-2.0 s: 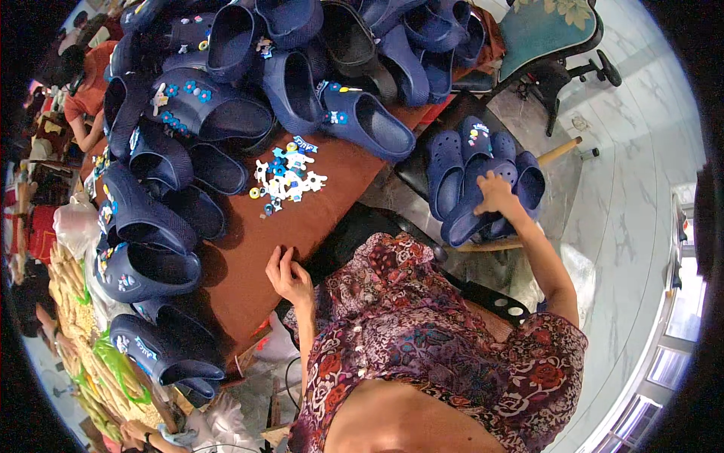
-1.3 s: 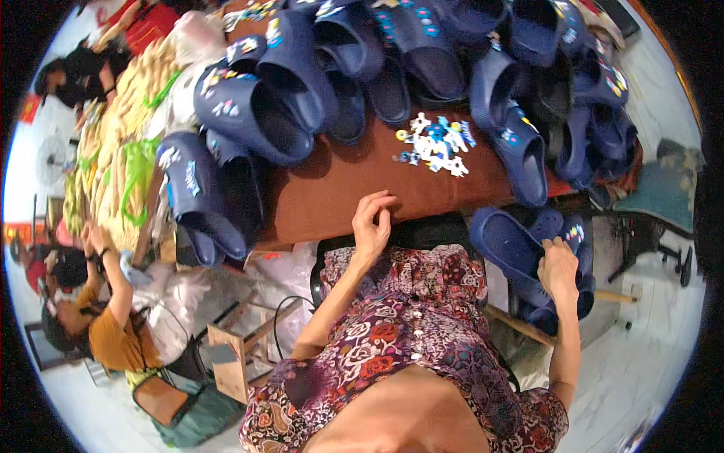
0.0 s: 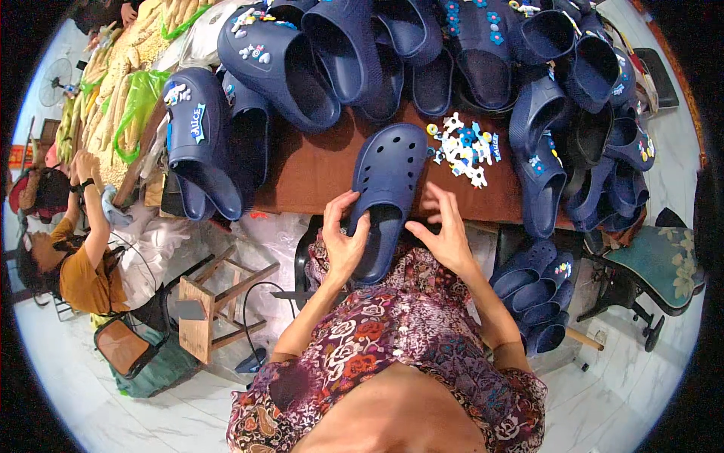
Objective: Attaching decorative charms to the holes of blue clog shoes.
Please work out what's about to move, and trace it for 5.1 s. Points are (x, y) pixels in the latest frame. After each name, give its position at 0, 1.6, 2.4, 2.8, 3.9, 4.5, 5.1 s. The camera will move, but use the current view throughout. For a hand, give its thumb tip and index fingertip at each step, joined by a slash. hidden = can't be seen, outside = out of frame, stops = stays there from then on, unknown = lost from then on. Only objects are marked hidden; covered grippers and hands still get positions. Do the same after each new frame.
white puppy charm with blue cap: (475, 177) (451, 169) (412, 151) (409, 147) (407, 148) (408, 148) hidden
left hand: (363, 216)/(354, 195) (381, 196)/(384, 186) (398, 160)/(397, 146) (392, 161)/(397, 147) (376, 168)/(383, 155) (371, 171)/(380, 159) unknown
right hand: (409, 223)/(428, 184) (459, 177)/(455, 160) (419, 149)/(419, 139) (415, 143)/(414, 138) (409, 144)/(410, 138) (422, 164)/(423, 147) (425, 173)/(423, 163)

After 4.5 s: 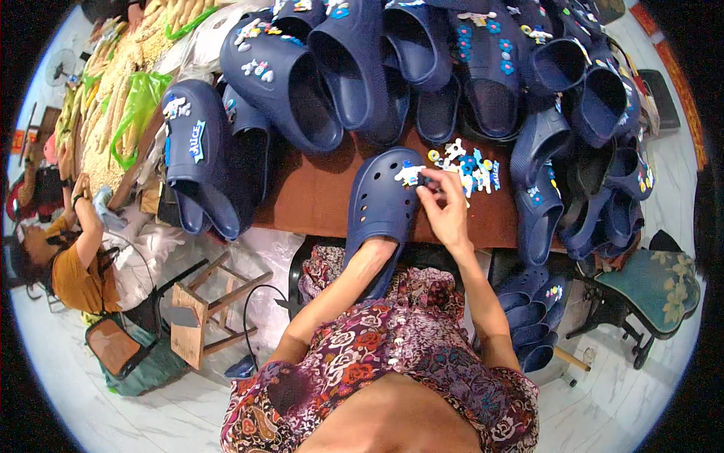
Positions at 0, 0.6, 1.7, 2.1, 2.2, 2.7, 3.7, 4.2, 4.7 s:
white puppy charm with blue cap: (409, 174) hidden hidden hidden hidden (413, 171) (423, 181) (428, 188) (428, 188)
blue Alice banner charm: (496, 174) (496, 174) (493, 183) (496, 192) (484, 190) (410, 194) (369, 207) hidden hidden
right hand: (421, 190)/(423, 173) (424, 198)/(422, 188) (492, 191)/(499, 172) (489, 200)/(499, 183) (481, 200)/(491, 182) (413, 194)/(414, 182) (377, 200)/(379, 192) (369, 210)/(367, 202) (374, 209)/(369, 202)

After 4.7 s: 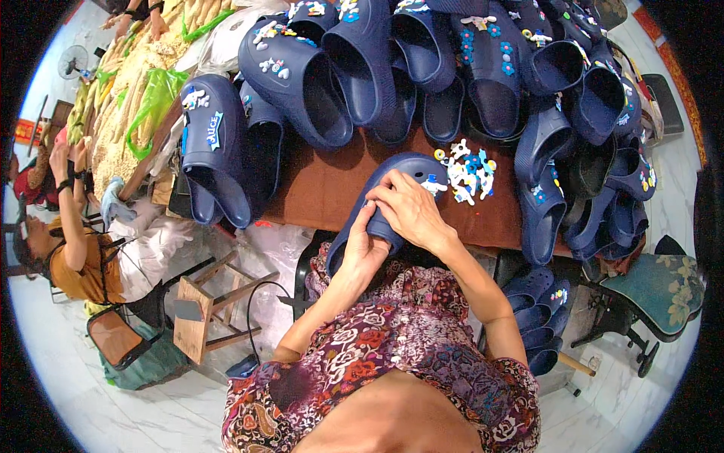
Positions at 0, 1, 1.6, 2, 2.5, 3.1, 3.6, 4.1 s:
white puppy charm with blue cap: (433, 186) (428, 183) (424, 178) (424, 177) (423, 175) (423, 176) (424, 178) (419, 173)
small white bunny charm: hidden hidden hidden hidden (443, 182) (427, 200) (414, 204) (409, 200)
left hand: (372, 203)/(376, 197) (371, 203)/(383, 197) (389, 224)/(390, 212) (394, 220)/(393, 220) (396, 219)/(388, 222) (396, 217)/(399, 208) (394, 220)/(397, 217) (392, 217)/(395, 211)
right hand: (380, 204)/(376, 197) (421, 219)/(416, 211) (422, 230)/(429, 208) (451, 207)/(454, 195) (442, 192)/(452, 184) (433, 206)/(431, 208) (420, 207)/(420, 213) (413, 209)/(415, 217)

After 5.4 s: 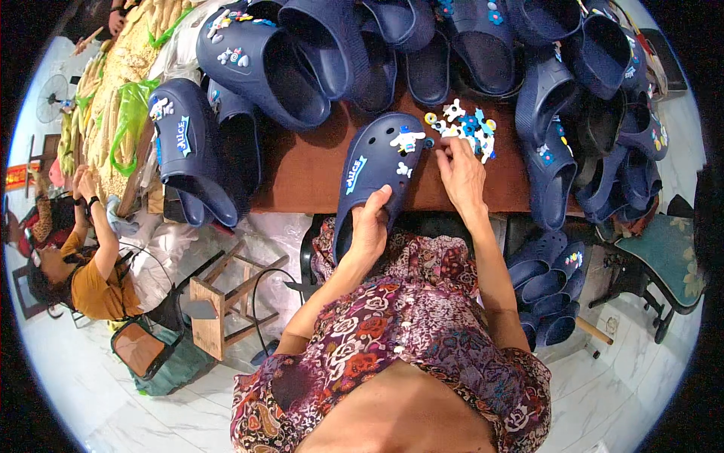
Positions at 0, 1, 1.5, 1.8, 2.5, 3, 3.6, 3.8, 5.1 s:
navy blue clog: (376, 179) (374, 179) (376, 180) (373, 179) (375, 180) (374, 181) (375, 181) (377, 182) (383, 195)
white puppy charm with blue cap: (407, 139) (409, 139) (410, 140) (407, 139) (407, 139) (407, 140) (408, 140) (410, 142) (428, 160)
blue Alice banner charm: (355, 174) (357, 173) (358, 174) (356, 173) (356, 173) (356, 173) (357, 173) (358, 174) (376, 183)
small white bunny charm: (404, 169) (406, 169) (407, 169) (405, 169) (405, 169) (405, 169) (405, 170) (407, 172) (423, 186)
small pink and blue charm: hidden (408, 184) (407, 185) (402, 183) (402, 182) (402, 184) (404, 183) (405, 187) (421, 201)
blue flower charm: hidden hidden hidden hidden hidden hidden hidden (466, 128) (416, 147)
white puppy charm with yellow trim: (463, 158) (463, 158) (463, 158) (463, 158) (447, 162) stops
left hand: (383, 189)/(384, 178) (389, 188)/(389, 178) (392, 191)/(390, 180) (385, 189)/(387, 181) (362, 184)/(376, 174) (366, 185)/(377, 172) (368, 182)/(379, 163) (371, 184)/(382, 167) (393, 200)/(401, 190)
right hand: (440, 153)/(443, 146) (413, 187)/(412, 184) (412, 184)/(413, 180) (409, 192)/(405, 182) (453, 176)/(456, 156) (477, 145)/(480, 134) (473, 131)/(477, 128) (464, 127)/(464, 125) (417, 144)/(415, 123)

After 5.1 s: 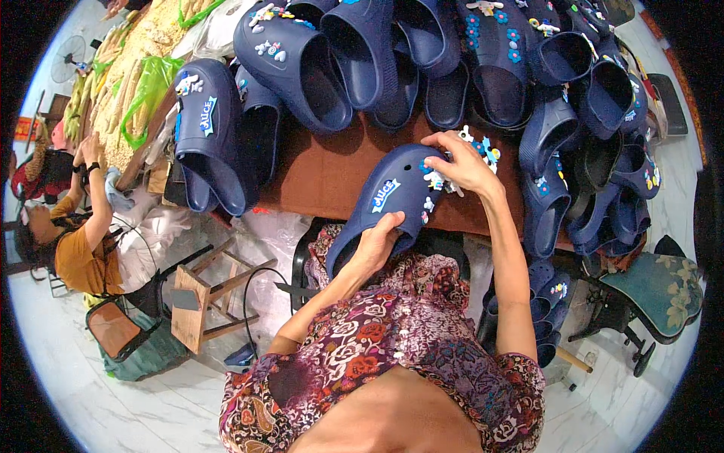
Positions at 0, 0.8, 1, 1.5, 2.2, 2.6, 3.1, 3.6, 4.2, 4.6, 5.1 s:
white puppy charm with blue cap: (437, 180) (422, 174) (424, 174) (427, 174) (431, 175) (428, 175) (431, 178) (439, 187) (442, 191) (448, 192) (441, 191)
blue Alice banner charm: (385, 195) (373, 190) (371, 190) (371, 191) (376, 190) (373, 191) (375, 194) (386, 196) (392, 196) (398, 201) (390, 196)
small pink and blue charm: (425, 217) (412, 211) (410, 213) (410, 214) (414, 213) (411, 214) (414, 217) (422, 224) (426, 223) (430, 228) (424, 225)
blue flower charm: hidden hidden hidden hidden hidden hidden (485, 152) (459, 159) (417, 172) (423, 177) (416, 171)
left hand: (400, 213)/(407, 205) (381, 202)/(393, 187) (380, 201)/(390, 189) (378, 202)/(387, 189) (380, 202)/(390, 191) (379, 204)/(388, 195) (381, 207)/(390, 195) (396, 212)/(400, 199) (402, 217)/(405, 203) (410, 225)/(408, 211) (402, 216)/(404, 203)
right hand: (428, 163)/(428, 144) (414, 160)/(419, 144) (433, 162)/(435, 150) (483, 185)/(487, 175) (488, 188)/(488, 180) (494, 175)/(494, 168) (481, 153)/(486, 147) (435, 171)/(437, 165) (424, 171)/(427, 156) (427, 178)/(423, 147) (422, 173)/(423, 146)

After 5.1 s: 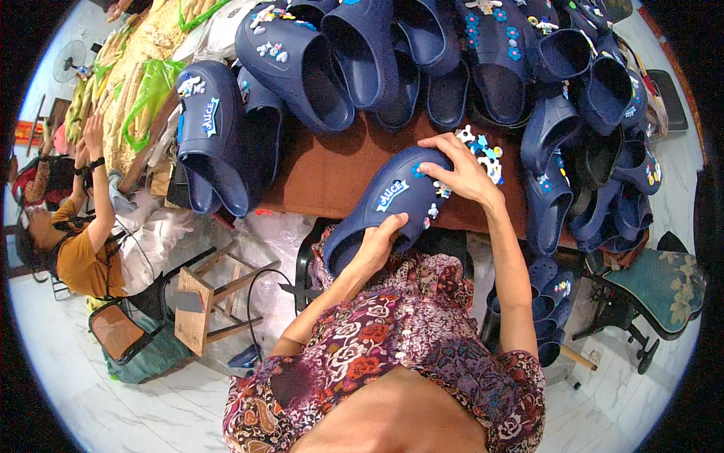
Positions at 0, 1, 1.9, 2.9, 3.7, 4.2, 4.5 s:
white puppy charm with blue cap: (442, 189) hidden (441, 180) (435, 172) stops
blue Alice banner charm: (391, 195) (399, 193) (385, 182) (379, 185) stops
small white bunny charm: (433, 211) (436, 216) (425, 204) (425, 198) stops
small pink and blue charm: (427, 223) (429, 227) (418, 216) stops
blue flower charm: (417, 170) hidden (410, 165) (405, 162) stops
left hand: (404, 214)/(406, 202) (398, 207)/(405, 196) (378, 187)/(392, 183) (390, 195)/(401, 187) (392, 212)/(400, 200) (391, 216)/(400, 211) (394, 214)/(405, 210)
right hand: (423, 172)/(424, 145) (416, 190)/(413, 171) (460, 189)/(463, 177) (438, 186)/(448, 171) (440, 190)/(448, 174) (444, 205)/(448, 194) (431, 210)/(434, 200)

